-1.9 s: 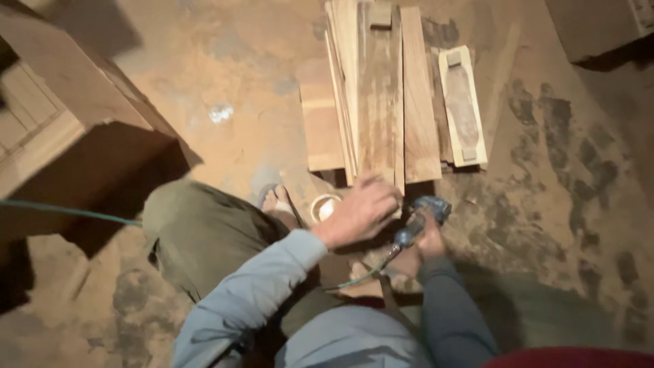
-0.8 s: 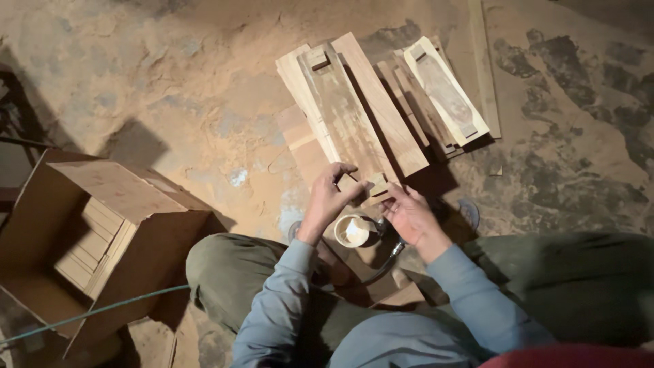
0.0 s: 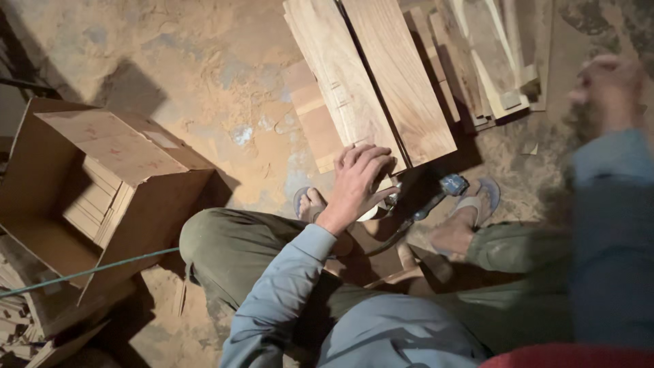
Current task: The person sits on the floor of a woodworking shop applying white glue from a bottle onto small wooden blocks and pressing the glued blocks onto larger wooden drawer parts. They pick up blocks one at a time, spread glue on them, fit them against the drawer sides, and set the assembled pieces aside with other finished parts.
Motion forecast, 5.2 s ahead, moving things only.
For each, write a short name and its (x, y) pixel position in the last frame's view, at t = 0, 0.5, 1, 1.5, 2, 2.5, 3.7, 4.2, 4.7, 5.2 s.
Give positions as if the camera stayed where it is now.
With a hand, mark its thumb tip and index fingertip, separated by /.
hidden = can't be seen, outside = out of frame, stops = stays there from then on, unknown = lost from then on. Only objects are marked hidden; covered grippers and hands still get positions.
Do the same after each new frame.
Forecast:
small whitish square wooden block: hidden hidden hidden hidden hidden outside (254, 150) (270, 146) (263, 171) (286, 219)
small yellowish square wooden block: hidden hidden hidden hidden hidden outside (246, 141) (261, 134) (265, 152) (297, 194)
left hand: (396, 190)/(389, 157) (385, 187)/(371, 145) (352, 186)/(343, 148) (330, 200)/(315, 202) (344, 250)/(342, 242) (467, 260)/(467, 225) (259, 160)/(245, 132) (278, 160)/(260, 123) (248, 189)/(263, 131) (268, 243)/(302, 163)
right hand: (591, 67)/(599, 63) (605, 249)/(601, 237) (531, 259)/(536, 256) (527, 236)/(539, 227) (498, 233)/(511, 223) outside (374, 200)/(380, 192) (374, 207)/(373, 207) (372, 211)/(369, 207) (380, 235)/(369, 212)

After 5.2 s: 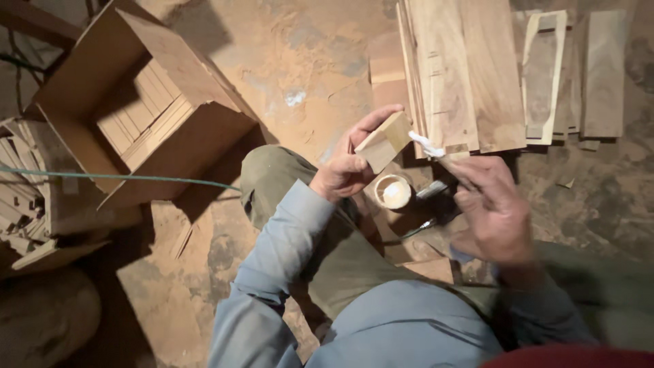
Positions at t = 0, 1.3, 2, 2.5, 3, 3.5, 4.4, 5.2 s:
small whitish square wooden block: (376, 153) (378, 152) (379, 144) (361, 139) (379, 133) (485, 129) (475, 131) (486, 132)
small yellowish square wooden block: (395, 131) (395, 127) (385, 117) (371, 113) (390, 112) (492, 110) (499, 120) (496, 113)
flat wooden glue spreader: (441, 158) (427, 171) (405, 177) (431, 192) (401, 197) hidden hidden hidden
left hand: (362, 166)/(400, 108) (366, 170)/(393, 103) (382, 173)/(379, 94) (360, 156)/(364, 89) (380, 145)/(381, 93) (489, 138)/(484, 95) (475, 126)/(485, 100) (485, 141)/(484, 101)
right hand: (458, 195)/(456, 169) (434, 203)/(436, 179) (413, 215)/(415, 185) (441, 221)/(439, 202) (402, 217)/(402, 201) (479, 162)/(548, 82) (469, 168)/(541, 104) (480, 150)/(534, 83)

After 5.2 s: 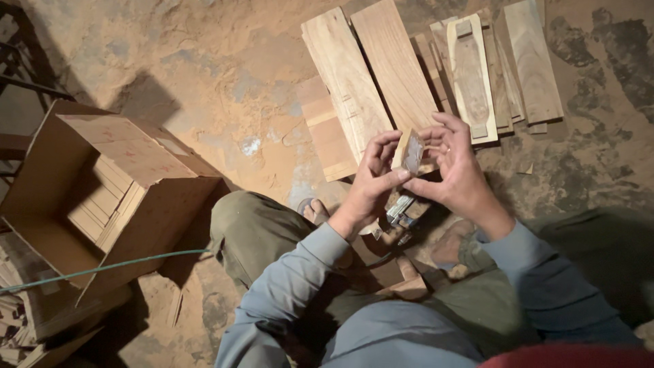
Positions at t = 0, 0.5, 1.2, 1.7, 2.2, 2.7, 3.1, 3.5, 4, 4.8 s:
blue pneumatic nail gun: (406, 213) (406, 213) (406, 213) (406, 213) (406, 213) (406, 213) (406, 213) (406, 213) (406, 213) (455, 201)
small whitish square wooden block: (407, 164) (423, 147) (413, 151) (404, 154) (389, 162) stops
small yellowish square wooden block: (412, 143) (432, 132) stops
left hand: (406, 174)/(399, 134) (397, 205)/(369, 158) (399, 201)/(371, 156) (396, 199)/(371, 154) (398, 197)/(369, 151) (395, 199)/(375, 153) (395, 199)/(379, 157) stops
right hand: (404, 183)/(435, 112) (421, 158)/(433, 105) (429, 157)/(412, 146) (421, 156)/(413, 141) (404, 173)/(397, 149) (399, 178)/(389, 156) (396, 177)/(389, 159) (395, 178)/(389, 160) (484, 159)/(493, 156) (462, 192)/(463, 192)

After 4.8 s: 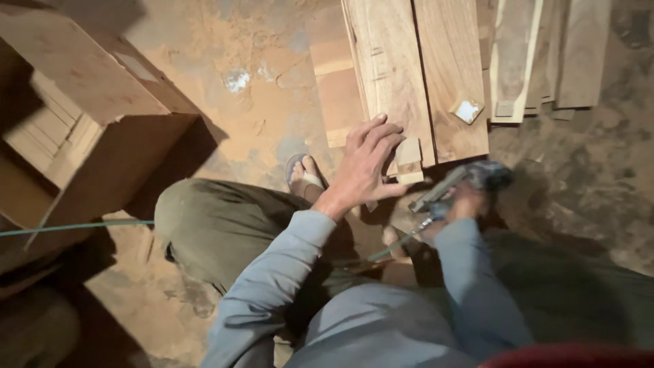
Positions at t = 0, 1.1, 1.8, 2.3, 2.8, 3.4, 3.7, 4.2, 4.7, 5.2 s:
blue pneumatic nail gun: (465, 189) (416, 198) (423, 184) (517, 200) (449, 188) (406, 219) stops
pale wooden plank with dark scratch marks: (390, 66) (390, 66) (390, 66) (390, 66) (390, 66) (390, 66) (388, 57) (449, 174) (420, 114) (391, 68)
small stepped wooden spacer block: (410, 174) (420, 167) (420, 167) (416, 169) (381, 136) (333, 90) (311, 82) (333, 100) (354, 116) (374, 131)
small whitish square wooden block: (408, 151) (408, 151) (408, 151) (408, 151) (408, 151) (408, 151) (411, 144) (407, 86) outside outside
left hand: (405, 186)/(400, 135) (418, 179)/(410, 128) (418, 178)/(409, 127) (413, 180)/(416, 138) (410, 189)/(422, 176) (336, 97)/(320, 61) (318, 81)/(319, 66) (388, 161)/(386, 104) (411, 140)/(394, 149) (378, 138)/(369, 108)
right hand: (465, 171)/(467, 170) (477, 183)/(480, 155) (464, 179)/(470, 150) (528, 183)/(528, 181) (440, 164)/(438, 170) (422, 171)/(453, 151) (385, 151)/(429, 117) (563, 235)/(532, 201) (470, 159)/(494, 132) (433, 149)/(442, 144)

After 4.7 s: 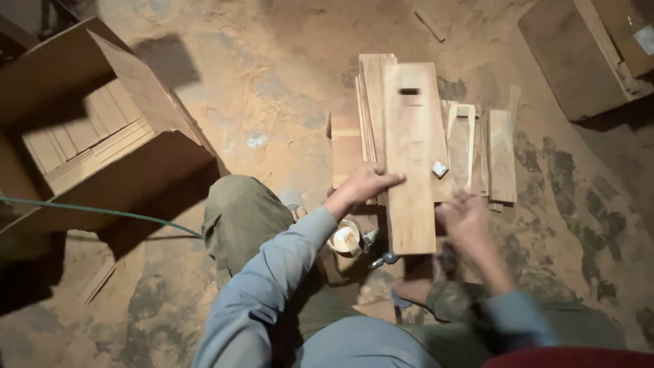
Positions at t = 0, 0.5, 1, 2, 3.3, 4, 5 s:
pale wooden plank with dark scratch marks: (411, 158) (389, 136) (397, 138) (394, 145) stops
small stepped wooden spacer block: (362, 159) (375, 173) (406, 232) (404, 226) stops
small whitish square wooden block: (409, 84) (384, 81) (387, 85) hidden hidden hidden hidden
small yellowish square wooden block: (439, 169) (439, 169) (439, 169) (439, 169) (408, 201) stops
left hand: (403, 179)/(387, 189) (377, 178)/(372, 156) (405, 240)/(411, 222) (405, 239)/(398, 196) (407, 236)/(406, 183) (410, 237)/(405, 182) (402, 238)/(401, 198)
right hand: (442, 203)/(456, 187) (410, 206)/(416, 205) (424, 213)/(395, 210) (419, 231)/(423, 228) (422, 214)/(416, 198) (407, 218)/(407, 191) (470, 219)/(472, 221)

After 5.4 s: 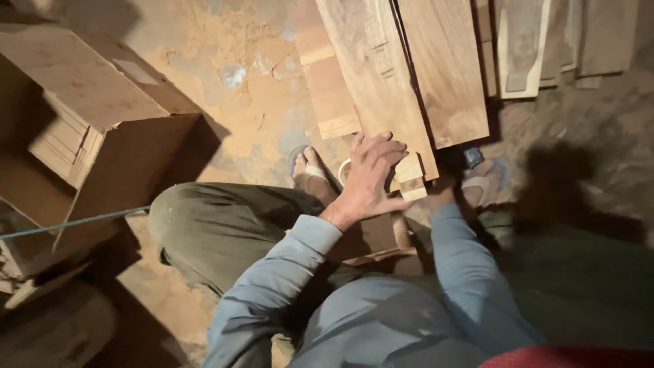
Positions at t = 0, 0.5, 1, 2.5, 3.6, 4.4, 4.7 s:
blue pneumatic nail gun: (470, 158) (498, 178) (424, 302) (271, 329) (442, 184) (402, 357) (402, 357)
pale wooden plank with dark scratch marks: (380, 72) (380, 72) (380, 72) (380, 72) (380, 72) (427, 80) (621, 21)
small stepped wooden spacer block: (413, 190) (419, 184) (426, 177) (427, 175) (336, 107) (372, 117) hidden
small yellowish square wooden block: (408, 168) (408, 168) (408, 168) (408, 168) (408, 168) (461, 171) (582, 126)
left hand: (413, 199)/(404, 153) (420, 196)/(411, 148) (427, 189)/(417, 141) (430, 186)/(421, 137) (347, 104)/(337, 90) (374, 113)/(373, 86) (411, 168)/(418, 143)
right hand: (431, 151)/(426, 153) (520, 158)/(510, 157) (551, 219)/(560, 196) (469, 212)/(471, 182) (441, 159)/(443, 155) (483, 156)/(474, 144) (606, 128)/(599, 111)

